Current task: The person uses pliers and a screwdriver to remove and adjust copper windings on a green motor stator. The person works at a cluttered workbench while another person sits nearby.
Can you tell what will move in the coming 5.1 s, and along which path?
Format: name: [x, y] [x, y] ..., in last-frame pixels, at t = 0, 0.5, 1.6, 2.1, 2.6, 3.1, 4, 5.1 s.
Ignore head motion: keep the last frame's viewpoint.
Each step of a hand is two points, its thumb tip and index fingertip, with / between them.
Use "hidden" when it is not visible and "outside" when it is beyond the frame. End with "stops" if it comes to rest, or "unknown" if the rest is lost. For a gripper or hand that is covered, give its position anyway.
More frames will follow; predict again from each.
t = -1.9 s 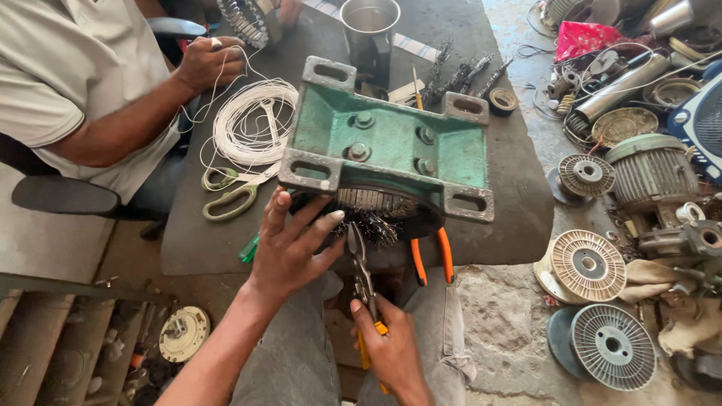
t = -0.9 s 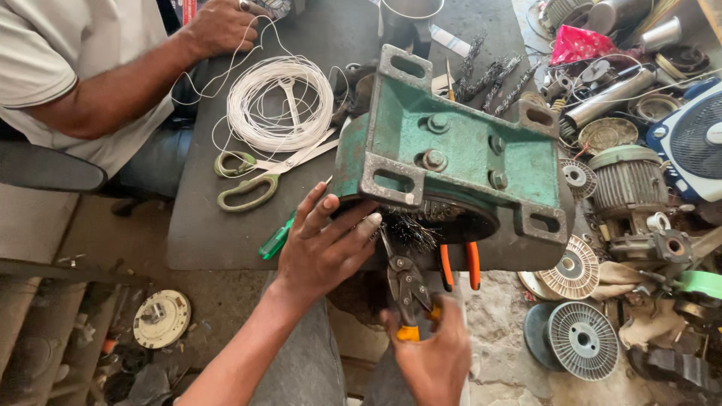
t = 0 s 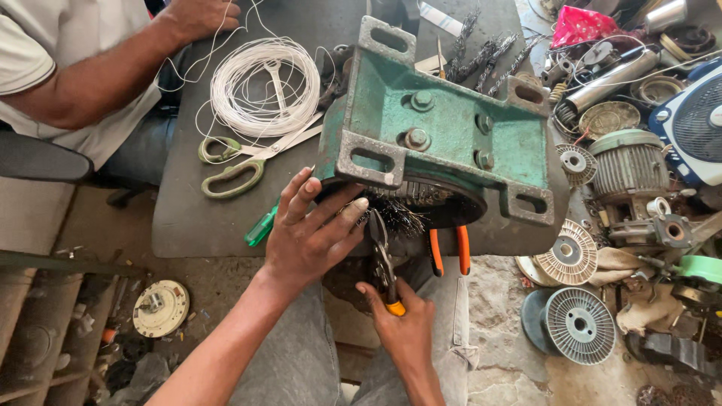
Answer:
yellow-handled metal snips: [385, 271] [386, 276] [416, 329] [543, 199] [525, 216] stops
orange-handled pliers: [449, 244] [449, 244] [449, 244] [449, 244] [448, 238] [415, 309] [388, 281] [387, 281]
left hand: [359, 220]/[361, 203] [359, 219]/[361, 204] [359, 216]/[362, 209] [356, 217]/[354, 216] [347, 221]/[342, 207] [352, 222]/[352, 209] [359, 223]/[357, 208] [357, 219]/[358, 212]
right hand: [364, 286]/[383, 299] [368, 283]/[373, 289] [395, 325]/[407, 327] [497, 217]/[563, 189] [415, 255]/[454, 224] [410, 360]/[407, 331] [396, 331]/[376, 281] [411, 345]/[375, 276]

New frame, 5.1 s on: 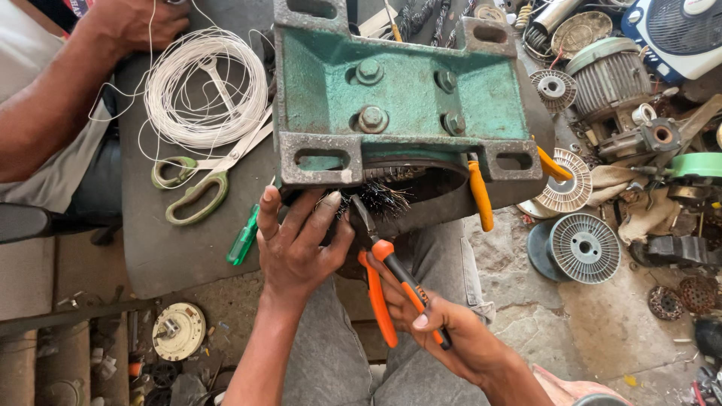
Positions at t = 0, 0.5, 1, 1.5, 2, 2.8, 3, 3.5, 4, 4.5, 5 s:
orange-handled pliers: [384, 265] [397, 266] [390, 271] [386, 263] [399, 260] [385, 271] [381, 267] [388, 258] [388, 284] [387, 294] [554, 170]
left hand: [339, 209]/[337, 203] [340, 212]/[333, 200] [329, 210]/[325, 197] [331, 209]/[326, 197] [320, 210]/[320, 194] [321, 214]/[317, 197] [323, 214]/[318, 197] [322, 213]/[319, 196] [330, 218]/[324, 199] [323, 221]/[320, 202] [355, 207]/[321, 201]
right hand: [420, 326]/[371, 262] [426, 328]/[387, 279] [433, 346]/[388, 303] [424, 321]/[374, 259] [423, 314]/[420, 279] [414, 338]/[378, 278] [401, 326]/[373, 274] [403, 322]/[393, 297] [426, 359]/[393, 300] [421, 373]/[399, 312] [572, 217]/[559, 217]

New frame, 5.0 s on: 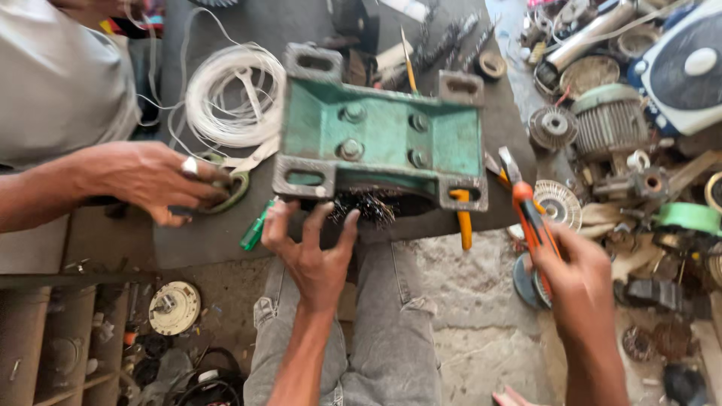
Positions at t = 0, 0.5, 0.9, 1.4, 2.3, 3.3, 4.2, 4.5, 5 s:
green motor stator housing: [381, 141] [381, 141] [389, 141] [364, 140] [335, 156] [341, 157] [341, 133] [330, 130] [341, 136]
orange-handled pliers: [526, 205] [438, 97] stops
left hand: [354, 215]/[326, 206] [353, 212]/[331, 205] [352, 209]/[331, 205] [348, 203]/[323, 209] [338, 206]/[259, 176] [320, 199]/[251, 138] [356, 227]/[354, 211] [343, 235]/[344, 201] [344, 243]/[340, 202]
right hand: [537, 248]/[528, 246] [465, 159]/[466, 125] [425, 79]/[437, 67] [387, 88]/[406, 83] [368, 84]/[398, 77] [383, 168]/[422, 114] [383, 153]/[415, 111] [376, 145]/[412, 114] [384, 150]/[414, 111]

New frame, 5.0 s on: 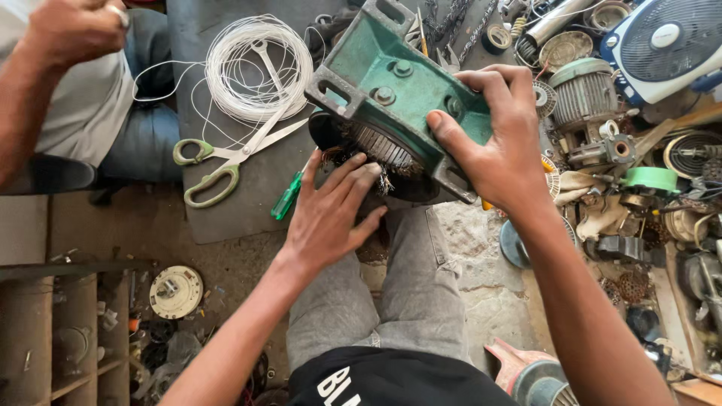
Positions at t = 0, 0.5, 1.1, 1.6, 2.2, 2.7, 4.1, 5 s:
green motor stator housing: [400, 104] [398, 108] [398, 109] [401, 108] [410, 138] [409, 112] [414, 111] [379, 110]
left hand: [380, 209]/[375, 170] [379, 209]/[386, 189] [373, 234]/[385, 201] [325, 274]/[324, 255] [395, 160]/[393, 124] [415, 75]/[392, 39] [430, 72]/[411, 45] [373, 75]/[361, 58]
right hand: [434, 117]/[459, 80] [440, 123]/[465, 85] [441, 118]/[461, 77] [433, 93]/[434, 46] [436, 110]/[457, 64] [434, 103]/[460, 66] [454, 94]/[463, 71] [435, 220]/[462, 176]

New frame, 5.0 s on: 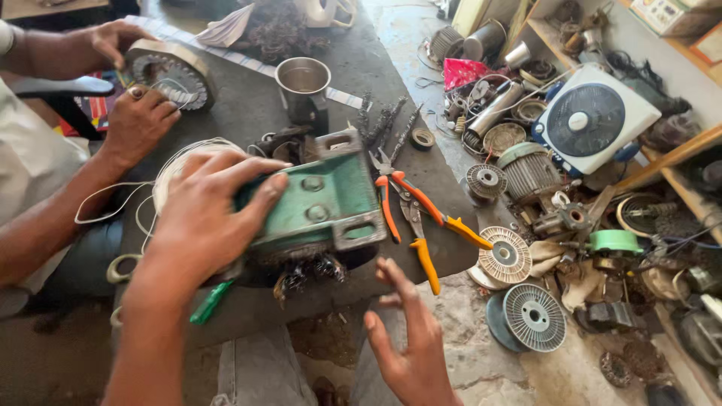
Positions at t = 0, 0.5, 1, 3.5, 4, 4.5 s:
green motor stator housing: [296, 212] [295, 214] [336, 202] hidden hidden hidden
screwdriver with yellow shaft and green handle: hidden [367, 168] hidden [338, 277] stops
left hand: [282, 183]/[276, 169] [269, 186]/[263, 173] [330, 172]/[322, 162] unknown
right hand: [372, 315]/[390, 266] [411, 249]/[408, 236] [388, 235]/[382, 213] [341, 266]/[348, 253] [338, 270]/[344, 254] [346, 271]/[344, 251]

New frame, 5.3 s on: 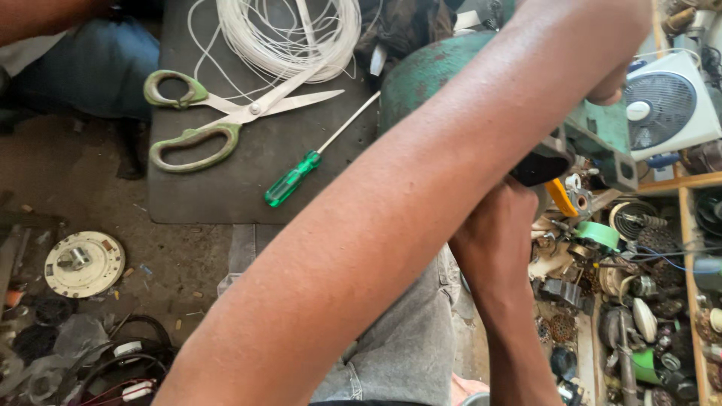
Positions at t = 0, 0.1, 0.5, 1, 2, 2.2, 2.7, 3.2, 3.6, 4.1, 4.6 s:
green motor stator housing: [525, 101] [524, 100] [522, 99] [522, 94] [508, 104] [491, 99] [491, 106] [496, 107] [500, 107] [491, 107] [502, 110]
screwdriver with yellow shaft and green handle: hidden hidden hidden hidden [494, 215] [482, 215] [488, 209] [459, 195] [458, 187] [451, 247] [462, 217]
left hand: [635, 78]/[600, 47] [635, 79]/[599, 48] [636, 79]/[596, 51] [631, 78]/[588, 55] [592, 90]/[533, 89] [574, 81]/[515, 84] [572, 91]/[527, 94] [564, 98]/[519, 97] [569, 100]/[526, 91] [571, 98]/[525, 83] [568, 97]/[516, 59]
right hand: [442, 185]/[456, 176] [441, 184]/[456, 173] [440, 188]/[452, 176] [452, 164]/[470, 164] [486, 210]/[489, 199] [478, 200]/[474, 200] [478, 193]/[479, 195] [468, 191]/[465, 204] [468, 191]/[460, 200] [477, 225]/[483, 256] [446, 201]/[464, 175]

